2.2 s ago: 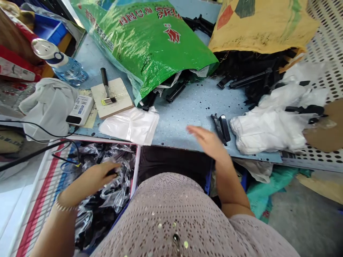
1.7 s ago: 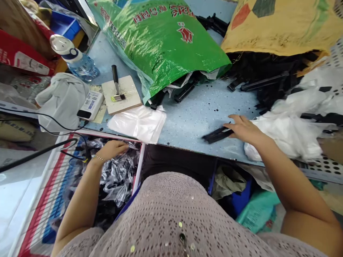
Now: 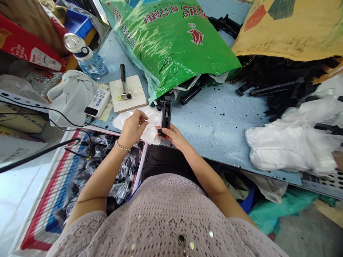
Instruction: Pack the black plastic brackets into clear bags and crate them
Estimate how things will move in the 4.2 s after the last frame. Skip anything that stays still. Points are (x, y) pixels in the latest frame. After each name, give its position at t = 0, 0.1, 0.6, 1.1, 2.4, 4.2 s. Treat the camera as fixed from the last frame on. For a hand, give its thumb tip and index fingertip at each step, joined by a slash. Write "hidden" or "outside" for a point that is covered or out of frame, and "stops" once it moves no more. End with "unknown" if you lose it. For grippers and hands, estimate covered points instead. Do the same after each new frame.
left hand: (148, 124)/(147, 120) (152, 125)/(148, 120) (146, 126)/(150, 128) (151, 128)/(146, 125) (143, 125)/(149, 123) unknown
right hand: (162, 129)/(160, 126) (164, 127)/(161, 125) (166, 128)/(159, 128) (169, 127)/(160, 127) (169, 133)/(164, 131) (186, 116)/(189, 117)

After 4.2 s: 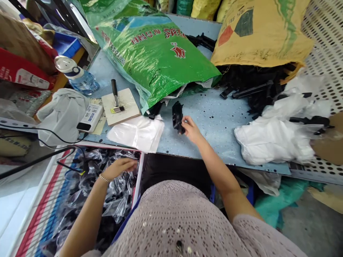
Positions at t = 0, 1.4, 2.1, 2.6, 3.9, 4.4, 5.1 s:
black plastic bracket pair: (177, 118) (183, 127) (197, 134) (200, 138) (194, 138) (193, 137) (185, 139)
right hand: (178, 121)/(181, 122) (187, 136)/(188, 150) (199, 129)/(204, 141) (204, 133)/(208, 146) (198, 140)/(203, 147) (199, 133)/(197, 145) (191, 133)/(194, 135)

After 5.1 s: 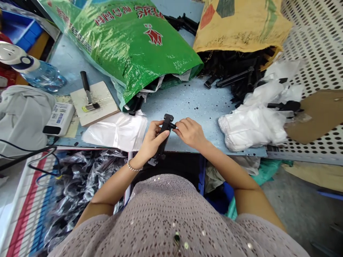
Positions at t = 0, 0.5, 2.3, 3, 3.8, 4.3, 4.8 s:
black plastic bracket pair: (163, 136) (169, 132) (179, 129) stops
black plastic bracket pair: hidden hidden hidden (165, 117) (170, 114) (158, 117) (171, 126)
black plastic bracket pair: hidden hidden hidden (172, 86) (172, 86) (172, 86) (174, 101)
left hand: (168, 131)/(164, 124) (169, 126)/(168, 122) (177, 123)/(170, 116) (168, 110)/(169, 112) (173, 120)/(167, 105) (160, 111)/(162, 113) (163, 109)/(167, 109)
right hand: (172, 129)/(176, 130) (186, 104)/(186, 106) (169, 68)/(169, 72) (170, 111)/(170, 108) (177, 106)/(176, 117) (163, 124)/(169, 128) (178, 104)/(177, 113)

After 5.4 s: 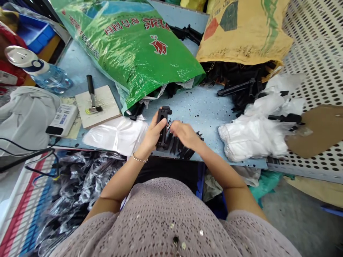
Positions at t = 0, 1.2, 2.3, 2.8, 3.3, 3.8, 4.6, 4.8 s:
black plastic bracket pair: (163, 126) (168, 125) (162, 135) (152, 138) (145, 131) (125, 129) (129, 146) (126, 140)
clear plastic bag: hidden hidden hidden hidden (131, 138) (126, 146) (120, 142) (129, 136)
left hand: (168, 118)/(165, 110) (170, 119)/(166, 110) (160, 128)/(159, 123) (151, 138)/(145, 126) (130, 137)/(127, 139) (129, 140)/(125, 140) (113, 143)/(120, 130) (130, 161)/(140, 148)
right hand: (169, 127)/(170, 133) (177, 124)/(177, 125) (205, 141)/(206, 137) (156, 156)/(156, 139) (151, 140)/(149, 138) (132, 135)/(131, 136) (140, 142)/(130, 155) (137, 148)/(136, 149)

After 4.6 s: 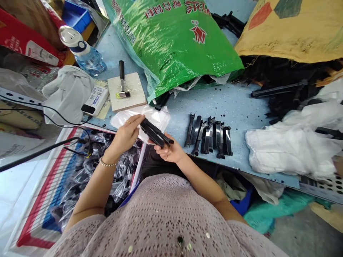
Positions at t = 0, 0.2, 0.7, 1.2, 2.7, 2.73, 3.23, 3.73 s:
black plastic bracket pair: (193, 130) (193, 130) (193, 130) (185, 126) (159, 118) (159, 118) (155, 133) (156, 130)
black plastic bracket pair: (156, 133) (156, 127) (116, 171) hidden hidden hidden hidden hidden
clear plastic bag: (145, 128) (155, 125) (115, 170) hidden hidden hidden hidden hidden
left hand: (139, 129)/(147, 117) (153, 148)/(166, 138) (123, 171)/(125, 166) unknown
right hand: (163, 132)/(152, 143) (160, 138)/(158, 139) (177, 147)/(165, 140) (192, 126)/(186, 120) (161, 124)/(157, 125) (161, 125)/(158, 125) (163, 141)/(162, 143) (160, 143)/(158, 137)

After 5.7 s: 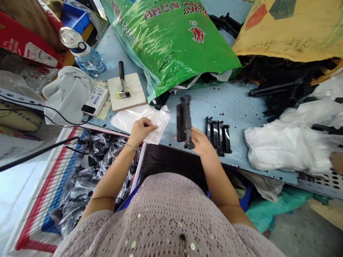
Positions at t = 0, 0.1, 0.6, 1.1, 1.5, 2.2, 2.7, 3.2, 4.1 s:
black plastic bracket pair: (213, 134) (213, 134) (213, 134) (213, 134) (213, 134) (213, 133) (192, 129) (160, 116) (161, 134)
black plastic bracket pair: (184, 122) (164, 123) (173, 125) (170, 139) (168, 136) hidden hidden hidden hidden
clear plastic bag: (153, 127) (151, 132) (152, 128) (151, 130) (163, 130) hidden hidden hidden hidden
clear plastic bag: hidden hidden hidden hidden hidden hidden (150, 122) (149, 133) (149, 129)
left hand: (157, 127)/(151, 127) (157, 128)/(151, 128) (141, 127)/(148, 127) (147, 130)/(154, 123) (158, 145)/(171, 133) unknown
right hand: (183, 129)/(178, 129) (165, 129)/(163, 130) (175, 132)/(174, 134) (172, 143)/(168, 147) (168, 139)/(165, 143) (214, 142)/(218, 139) (196, 139)/(195, 135) (161, 125)/(160, 124) (161, 139)/(159, 141)

